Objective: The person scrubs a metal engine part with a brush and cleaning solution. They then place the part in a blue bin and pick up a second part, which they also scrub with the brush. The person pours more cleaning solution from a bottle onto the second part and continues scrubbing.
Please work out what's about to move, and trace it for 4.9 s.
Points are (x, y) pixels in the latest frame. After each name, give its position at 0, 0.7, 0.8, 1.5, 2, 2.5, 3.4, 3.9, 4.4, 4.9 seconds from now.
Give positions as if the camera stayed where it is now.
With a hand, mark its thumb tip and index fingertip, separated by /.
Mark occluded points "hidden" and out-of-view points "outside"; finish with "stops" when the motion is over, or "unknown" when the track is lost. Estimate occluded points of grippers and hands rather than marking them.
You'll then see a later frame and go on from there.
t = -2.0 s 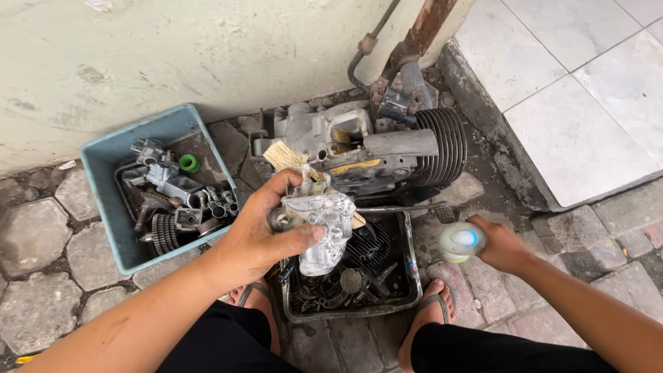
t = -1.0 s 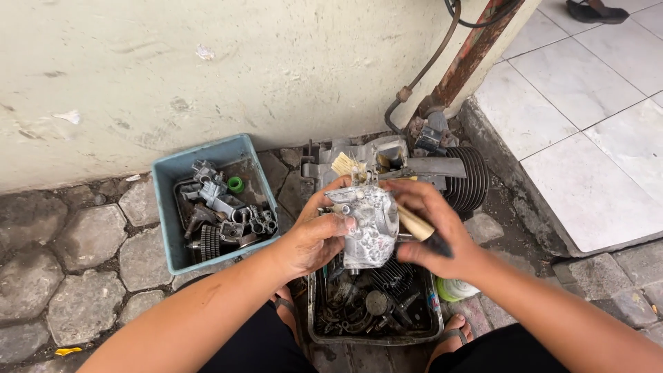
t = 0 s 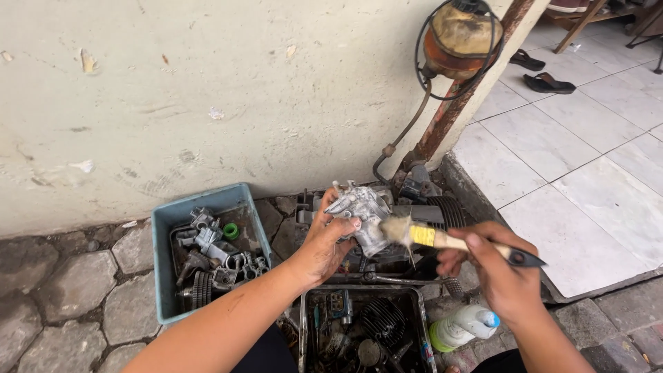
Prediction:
silver metal carburetor body: (362, 216) (392, 229) (391, 230) (382, 228) (381, 228) (383, 225) (387, 230) (387, 239) (383, 256) (381, 262)
wooden paintbrush with black tip: (456, 241) (482, 251) (483, 247) (490, 244) (461, 260) (456, 264) (466, 271) (467, 277) (455, 271) (440, 284)
left hand: (357, 224)/(347, 201) (396, 258)/(392, 220) (392, 258)/(391, 220) (393, 250)/(382, 219) (389, 241)/(381, 216) (392, 244)/(386, 209) (389, 255)/(380, 226) (388, 265)/(378, 233) (387, 284)/(387, 247) (387, 293)/(382, 245)
right hand: (470, 243)/(451, 236) (484, 254)/(471, 248) (480, 249)/(469, 243) (498, 247)/(485, 237) (459, 266)/(453, 256) (452, 273)/(442, 255) (469, 272)/(458, 264) (468, 277)/(455, 268) (452, 277)/(440, 268) (430, 284)/(421, 275)

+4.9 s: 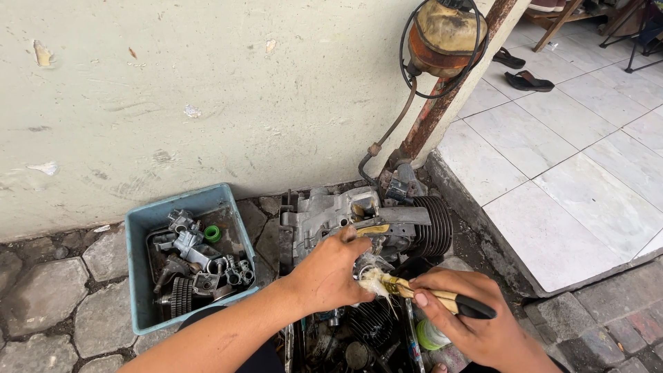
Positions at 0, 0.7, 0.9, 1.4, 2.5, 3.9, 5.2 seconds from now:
silver metal carburetor body: (368, 268) (376, 277) (376, 277) (373, 273) (374, 253) (376, 271) (371, 267)
wooden paintbrush with black tip: (430, 296) (412, 310) (407, 308) (396, 299) (465, 260) (463, 285) (460, 269)
left hand: (374, 301)/(369, 251) (378, 306)/(374, 259) (376, 303)/(375, 264) (375, 297)/(366, 259) (363, 279)/(373, 240) (346, 273)/(370, 257) (355, 287)/(376, 237)
right hand: (419, 297)/(409, 286) (393, 310)/(395, 304) (386, 311)/(389, 307) (380, 306)/(374, 288) (475, 267)/(477, 257) (468, 287)/(450, 277) (462, 273)/(457, 264)

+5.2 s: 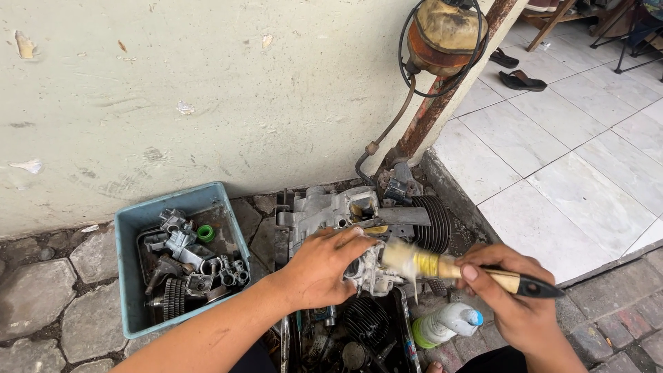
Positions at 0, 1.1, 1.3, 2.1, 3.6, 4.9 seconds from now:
silver metal carburetor body: (371, 269) (371, 272) (366, 267) (360, 244) (366, 221) (357, 228)
wooden paintbrush with black tip: (463, 273) (449, 289) (438, 300) (444, 294) (426, 302) (435, 294)
left hand: (354, 290)/(376, 239) (349, 278)/(365, 253) (342, 272)/(358, 251) (371, 273)/(367, 241) (355, 236)/(327, 207) (367, 239)/(348, 210)
right hand: (465, 276)/(460, 267) (441, 299)/(430, 285) (428, 309)/(422, 287) (439, 301)/(427, 282) (414, 307)/(413, 291) (422, 300)/(420, 291)

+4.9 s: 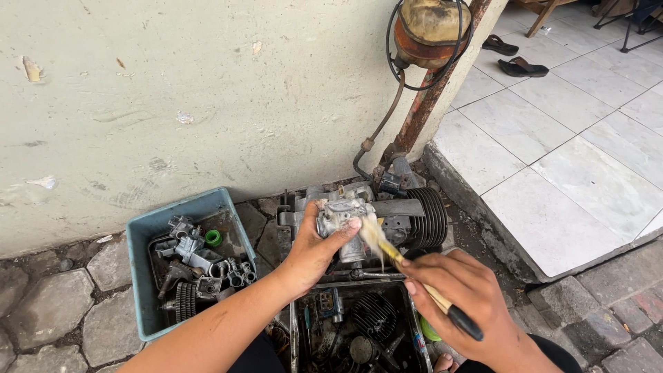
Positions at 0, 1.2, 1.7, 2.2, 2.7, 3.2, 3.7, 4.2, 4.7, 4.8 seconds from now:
silver metal carburetor body: (347, 221) (357, 252) (355, 257) (351, 260) (356, 265) (349, 269) (353, 275) (367, 267) stops
wooden paintbrush with black tip: (417, 278) (436, 290) (474, 271) (450, 275) (453, 266) (439, 274) (437, 278) (371, 319) (440, 274) (448, 257)
left hand: (355, 230)/(339, 204) (366, 281)/(365, 227) (358, 267)/(351, 227) (325, 247)/(348, 240) (336, 240)/(353, 250) (331, 251)/(356, 249) (331, 257)/(355, 258) (326, 258)/(361, 250) (334, 265)/(360, 249) (335, 255)/(360, 249)
right hand: (405, 284)/(403, 276) (423, 286)/(408, 274) (482, 270)/(466, 265) (461, 281)/(443, 267) (465, 265)/(447, 255) (443, 271)/(428, 261) (443, 277)/(429, 259) (364, 326)/(367, 326) (448, 271)/(434, 270) (447, 252)/(436, 253)

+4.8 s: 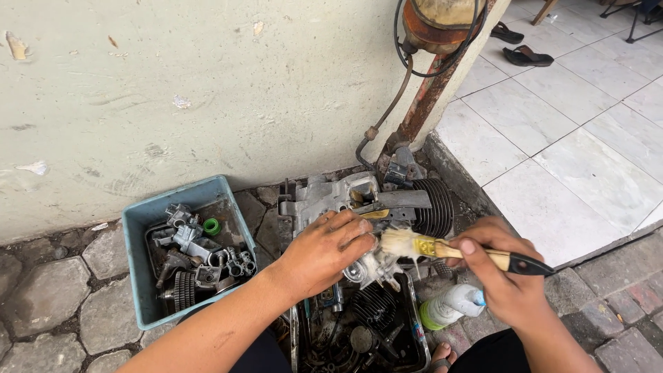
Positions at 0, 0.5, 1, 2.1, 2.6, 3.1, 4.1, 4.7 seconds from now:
silver metal carburetor body: (373, 263) (373, 271) (382, 281) (360, 261) (361, 246) (363, 250) (346, 216) (238, 244)
wooden paintbrush with black tip: (463, 253) (465, 255) (458, 258) (451, 278) (466, 275) (468, 273) (438, 255) (321, 304)
left hand: (342, 248)/(368, 242) (351, 246)/(373, 252) (355, 263)/(382, 264) (337, 261)/(367, 236) (346, 259)/(358, 221) (340, 263)/(359, 226) (361, 246)/(353, 208) (241, 272)/(222, 230)
right hand: (462, 248)/(449, 249) (469, 250)/(454, 241) (456, 256)/(434, 248) (445, 282)/(433, 268) (471, 280)/(454, 269) (470, 277)/(459, 264) (439, 266)/(427, 245) (321, 316)/(314, 304)

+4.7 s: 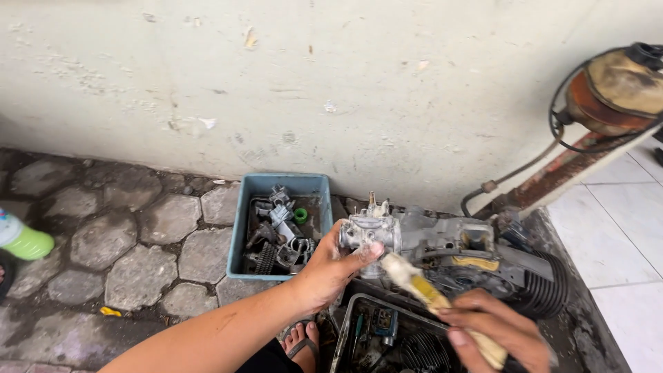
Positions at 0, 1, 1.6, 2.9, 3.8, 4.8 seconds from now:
silver metal carburetor body: (369, 236) (372, 243) (421, 220) (433, 227) (448, 235) (425, 221)
wooden paintbrush with black tip: (451, 316) (474, 303) (498, 304) (526, 308) (520, 318) (526, 305)
left hand: (375, 260)/(351, 220) (377, 261)/(354, 217) (432, 221)/(395, 201) (436, 236)/(425, 214) (451, 244)/(441, 225) (434, 226)/(385, 213)
right hand: (449, 327)/(443, 314) (469, 313)/(458, 292) (485, 301)/(477, 293) (518, 311)/(519, 306) (490, 309)/(490, 291) (519, 306)/(509, 290)

